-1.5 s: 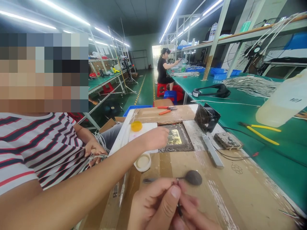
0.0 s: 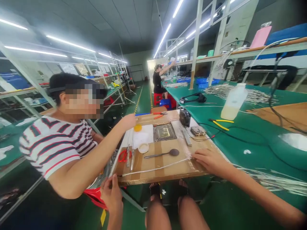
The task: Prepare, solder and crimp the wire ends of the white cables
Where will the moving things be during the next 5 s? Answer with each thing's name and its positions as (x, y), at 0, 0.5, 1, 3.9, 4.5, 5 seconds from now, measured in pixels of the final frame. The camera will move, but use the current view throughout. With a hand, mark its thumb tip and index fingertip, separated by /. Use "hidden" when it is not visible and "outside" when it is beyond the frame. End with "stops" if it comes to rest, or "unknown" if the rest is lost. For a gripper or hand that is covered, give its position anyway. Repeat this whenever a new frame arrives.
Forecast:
white cable: (158, 168) (168, 166) stops

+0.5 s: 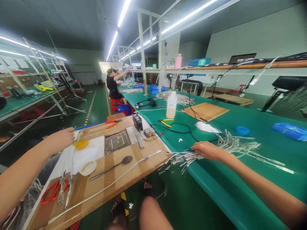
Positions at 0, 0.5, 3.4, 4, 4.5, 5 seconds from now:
white cable: hidden hidden (180, 203) (183, 197) stops

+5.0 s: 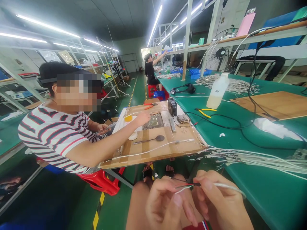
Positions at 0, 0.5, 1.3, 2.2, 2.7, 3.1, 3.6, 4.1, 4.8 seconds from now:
white cable: (223, 185) (223, 186) (220, 189) (219, 187) (221, 191) (220, 191) (220, 191) (217, 192) (214, 191)
right hand: (197, 182)/(197, 195) (196, 182)/(198, 198) (195, 188)/(194, 200) (195, 185)/(193, 197) (194, 192)/(188, 188) (191, 190)/(187, 187) (191, 190)/(186, 194) (190, 188)/(186, 196) (185, 189)/(184, 191)

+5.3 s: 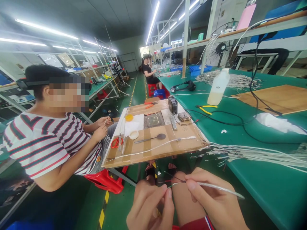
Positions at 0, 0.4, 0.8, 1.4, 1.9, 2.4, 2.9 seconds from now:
white cable: (214, 187) (214, 188) (215, 192) (210, 181) (209, 181) (211, 184) (211, 186)
left hand: (163, 189)/(167, 188) (166, 193)/(167, 191) (166, 191)/(169, 191) (158, 198)/(164, 194) (162, 200)/(168, 195) (164, 190)/(167, 191) (165, 195)/(171, 194)
right hand: (184, 181)/(182, 185) (183, 181)/(180, 183) (184, 182)/(182, 189) (187, 181)/(186, 186) (186, 181)/(187, 190) (187, 185)/(185, 188) (187, 187)/(184, 186)

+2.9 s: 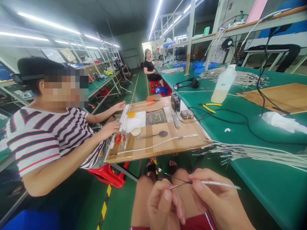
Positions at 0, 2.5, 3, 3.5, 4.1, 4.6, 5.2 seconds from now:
white cable: (215, 183) (242, 170) (236, 169) (230, 169) (227, 169) stops
left hand: (166, 191)/(172, 190) (181, 169)/(184, 166) unknown
right hand: (189, 184)/(186, 183) (210, 161)/(202, 160) unknown

